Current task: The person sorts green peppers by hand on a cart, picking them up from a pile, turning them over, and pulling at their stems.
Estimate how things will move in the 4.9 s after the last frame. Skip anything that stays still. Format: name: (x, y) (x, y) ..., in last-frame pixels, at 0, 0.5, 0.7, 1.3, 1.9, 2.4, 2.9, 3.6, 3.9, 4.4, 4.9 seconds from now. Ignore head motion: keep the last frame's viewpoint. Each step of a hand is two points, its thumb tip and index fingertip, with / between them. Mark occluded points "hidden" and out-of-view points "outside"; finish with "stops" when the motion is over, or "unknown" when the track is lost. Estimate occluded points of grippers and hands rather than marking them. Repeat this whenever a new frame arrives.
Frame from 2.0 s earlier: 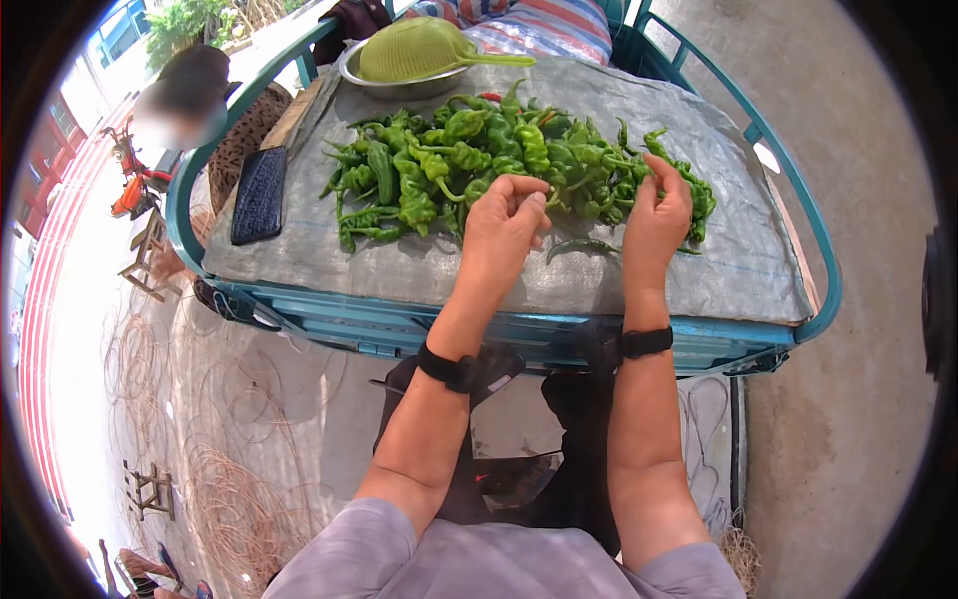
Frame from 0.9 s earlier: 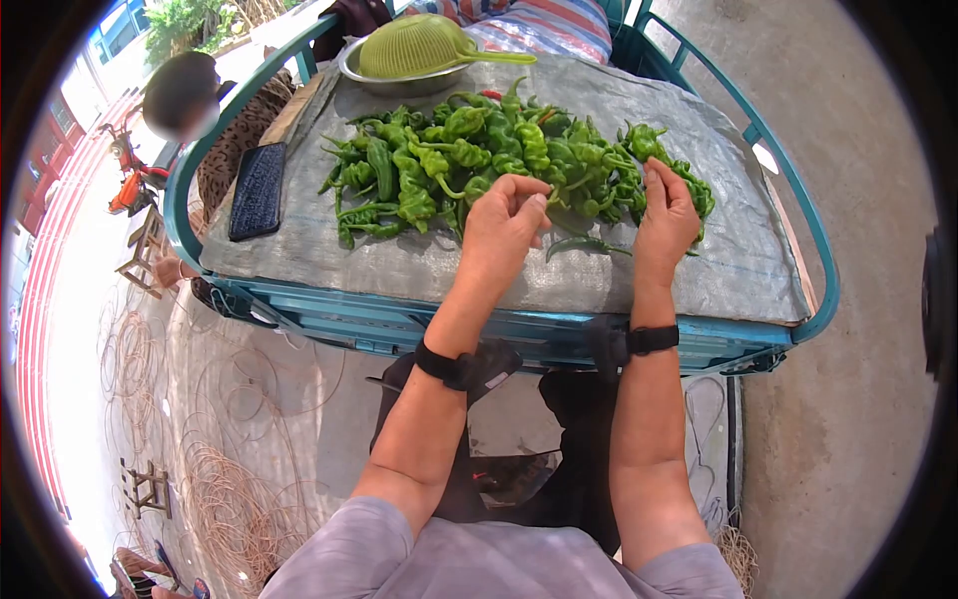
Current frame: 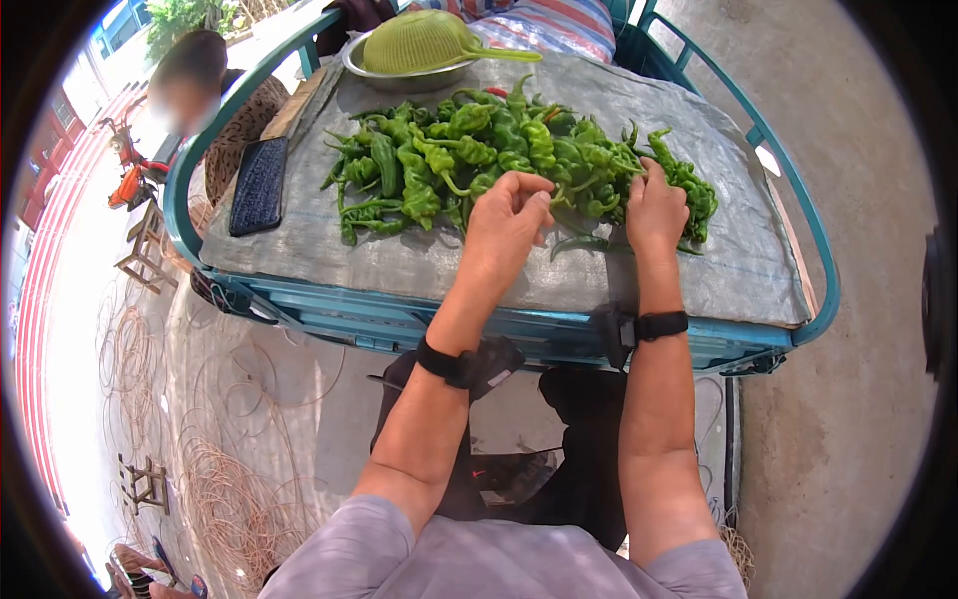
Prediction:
long light green pepper: hidden hidden (656, 159) (669, 148) (634, 162) (680, 164) (674, 171) (669, 162) (691, 162) (646, 172) (646, 172)
left hand: (544, 195)/(550, 191) (545, 195)/(551, 189) (546, 198)/(551, 194) (555, 199)/(558, 194) (617, 218)/(615, 220) (621, 212)/(622, 201) (593, 207)/(598, 198) (587, 212)/(591, 204) stops
right hand: (636, 181)/(644, 160) (631, 177)/(639, 170) (630, 175)/(641, 170) (682, 168)/(683, 161) (663, 192)/(647, 166) (692, 202)/(694, 182) (683, 204)/(694, 190) (683, 198)/(691, 187) (702, 199)/(698, 194) (680, 195)/(685, 185) (671, 217)/(688, 199)

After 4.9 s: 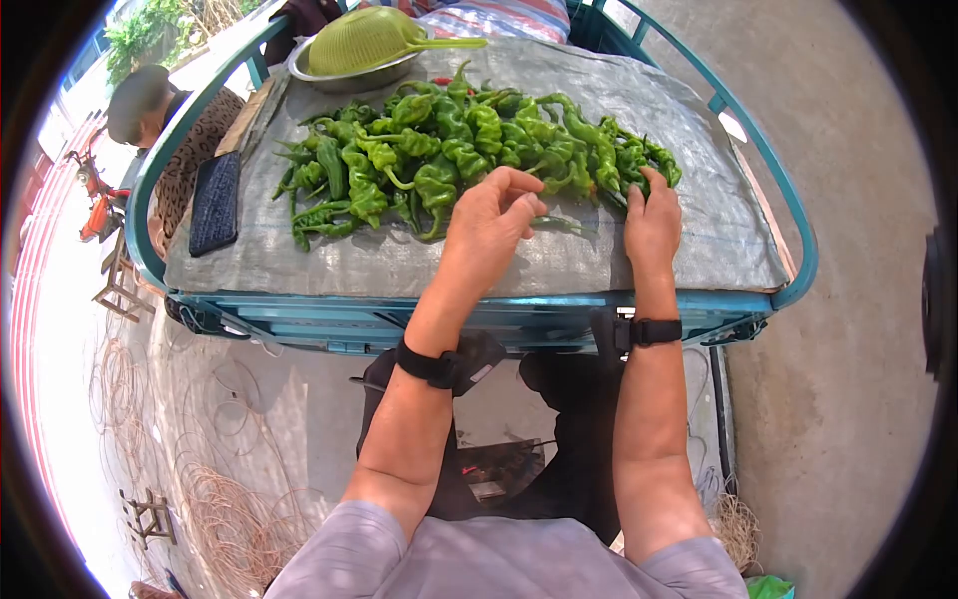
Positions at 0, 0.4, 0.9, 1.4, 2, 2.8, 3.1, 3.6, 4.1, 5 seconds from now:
stubby crumpled green pepper: (656, 162) (651, 163) (582, 131) (574, 127) (574, 127) (574, 127) (574, 127) (574, 127) (574, 127) hidden
bumpy light green pepper: hidden hidden hidden hidden (656, 157) (638, 128) (619, 155) (619, 155) (619, 155) hidden
thin twisted green pepper: hidden hidden hidden hidden hidden hidden hidden (672, 167) (681, 131) hidden
left hand: (536, 195)/(540, 188) (545, 199)/(549, 193) (538, 203)/(542, 195) (528, 199)/(533, 188) (532, 197)/(535, 190) (537, 207)/(540, 201) stops
right hand: (631, 190)/(648, 170) (677, 174)/(662, 169) (634, 136)/(630, 124) (663, 181)/(673, 166) (663, 168)/(661, 174) (650, 152)/(653, 157) (666, 171)/(675, 161) (669, 180)/(670, 180) (685, 175)/(680, 173) (665, 190)/(656, 169)

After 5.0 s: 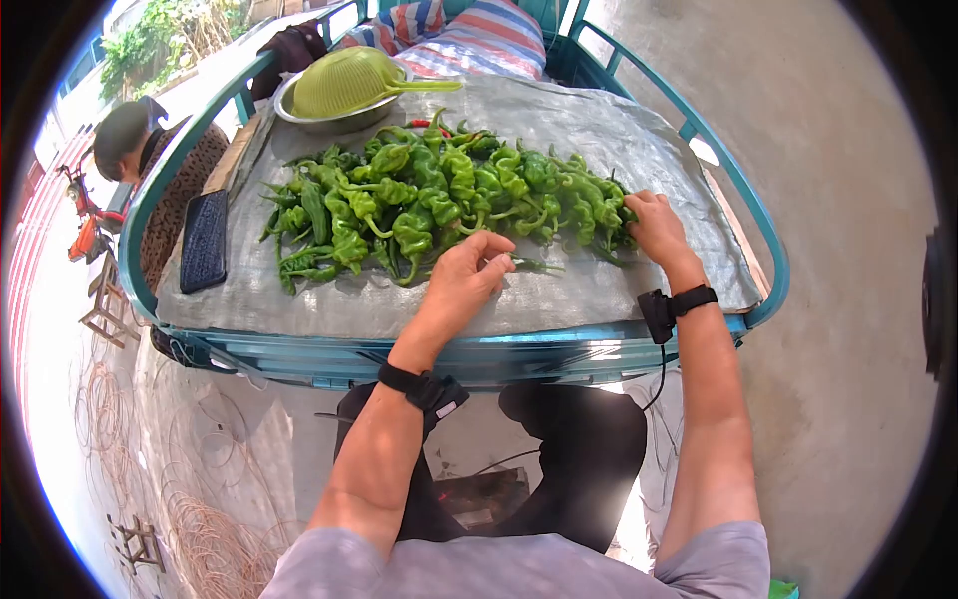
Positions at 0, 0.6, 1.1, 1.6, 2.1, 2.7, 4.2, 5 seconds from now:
thin twisted green pepper: hidden hidden hidden hidden (593, 142) (655, 168) (658, 233) (665, 245)
right hand: (633, 224)/(624, 204) (648, 165)/(652, 160) (610, 167)/(603, 157) (569, 160)/(572, 155) (600, 129)/(595, 114) (667, 121)/(668, 111) (658, 196)/(658, 199) (600, 219)/(612, 204)

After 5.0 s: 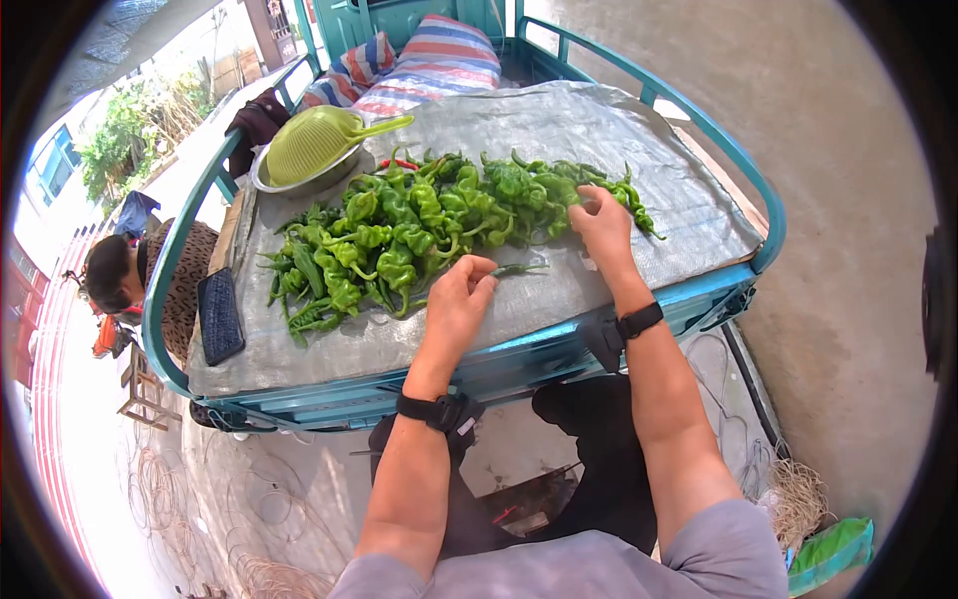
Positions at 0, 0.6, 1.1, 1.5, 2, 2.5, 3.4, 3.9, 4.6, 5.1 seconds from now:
tapered green pepper: (560, 186) (565, 172) (598, 168) (592, 171) (586, 166) (586, 166) hidden hidden hidden hidden
left hand: (489, 277)/(489, 268) (493, 272)/(495, 264) (491, 268)/(494, 259) (485, 269)/(490, 260) (500, 274)/(503, 264) (498, 280)/(503, 271) (499, 282)/(504, 272) (500, 282)/(505, 272) (498, 257)/(506, 250) (491, 243)/(504, 236)
right hand: (572, 208)/(582, 190) (591, 185)/(596, 177) (613, 198)/(622, 193) (588, 200)/(586, 188) (576, 196)/(562, 194) (579, 190)/(569, 184) (592, 179)/(609, 166) (539, 222)/(551, 187) (571, 207)/(573, 179) (573, 212)/(560, 186)

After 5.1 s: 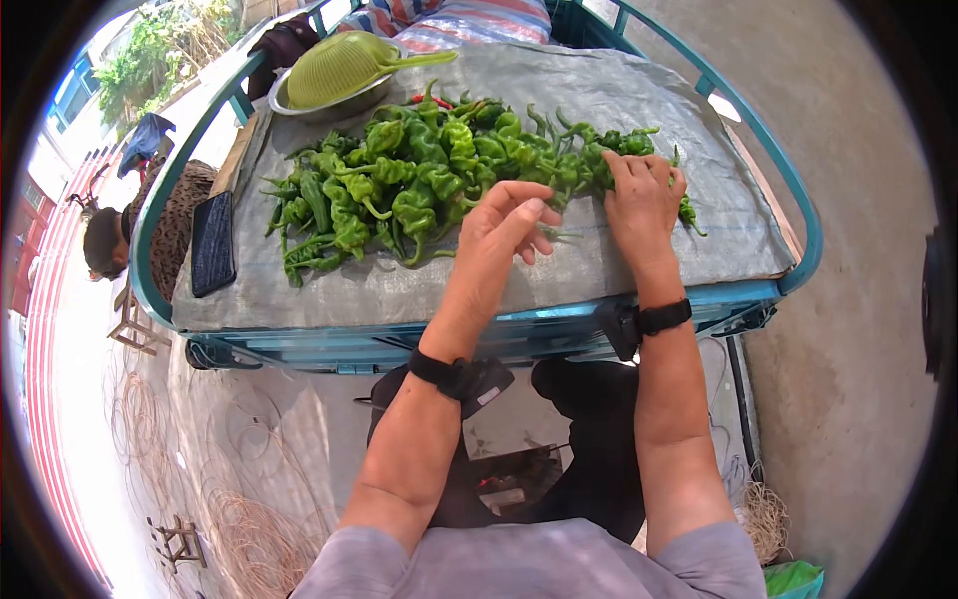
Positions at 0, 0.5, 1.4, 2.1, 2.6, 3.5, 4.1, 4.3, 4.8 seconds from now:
curved green pepper: hidden hidden hidden hidden (603, 149) (540, 109) hidden hidden hidden
left hand: (532, 201)/(546, 195) (544, 215)/(557, 212) (534, 219)/(548, 215) (523, 215)/(529, 209) (515, 216)/(523, 211) (511, 221)/(518, 215) (503, 219)/(513, 213) stops
right hand: (620, 185)/(610, 155) (596, 193)/(588, 176) (614, 184)/(620, 193) (568, 169)/(568, 140) (603, 161)/(620, 164) (576, 136)/(578, 133) (556, 183)/(559, 167) (528, 192)/(527, 178) (615, 147)/(613, 148)

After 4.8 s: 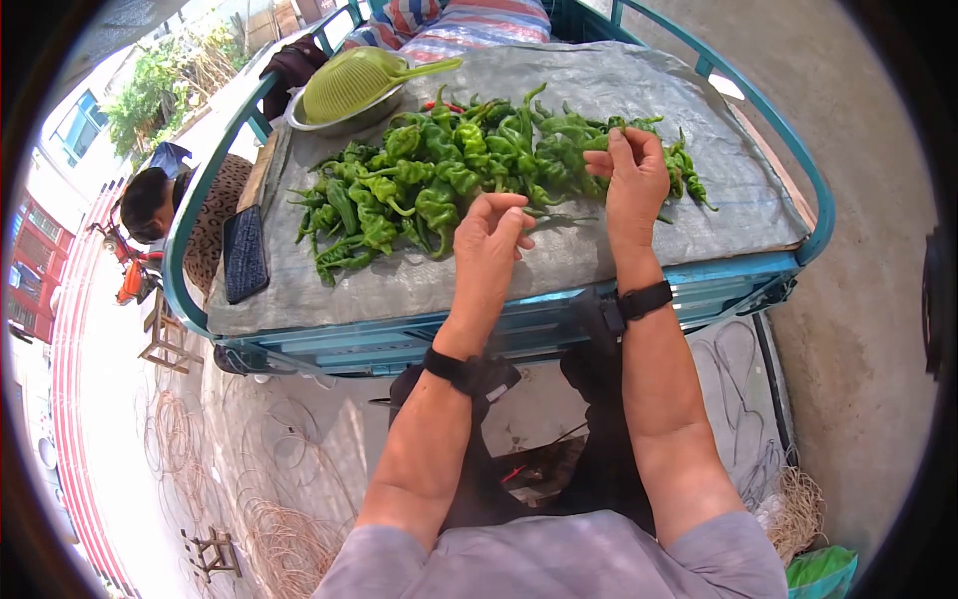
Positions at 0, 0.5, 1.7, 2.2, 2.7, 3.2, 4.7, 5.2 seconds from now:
plump wrinkled green pepper: (576, 145) (600, 154) (558, 162) (558, 139) (585, 154) (569, 153) hidden hidden
left hand: (518, 208)/(524, 203) (561, 232)/(562, 210) (535, 199)/(531, 182) (550, 199)/(550, 192) (568, 210)/(568, 200) (593, 231)/(599, 221) (490, 215)/(498, 207) (481, 216)/(488, 209)
right hand: (615, 130)/(614, 132) (638, 122)/(636, 135) (581, 194)/(586, 192) (582, 147)/(585, 156) (609, 156)/(615, 172) (573, 167)/(568, 177) (575, 151)/(577, 148) (508, 172)/(525, 156)

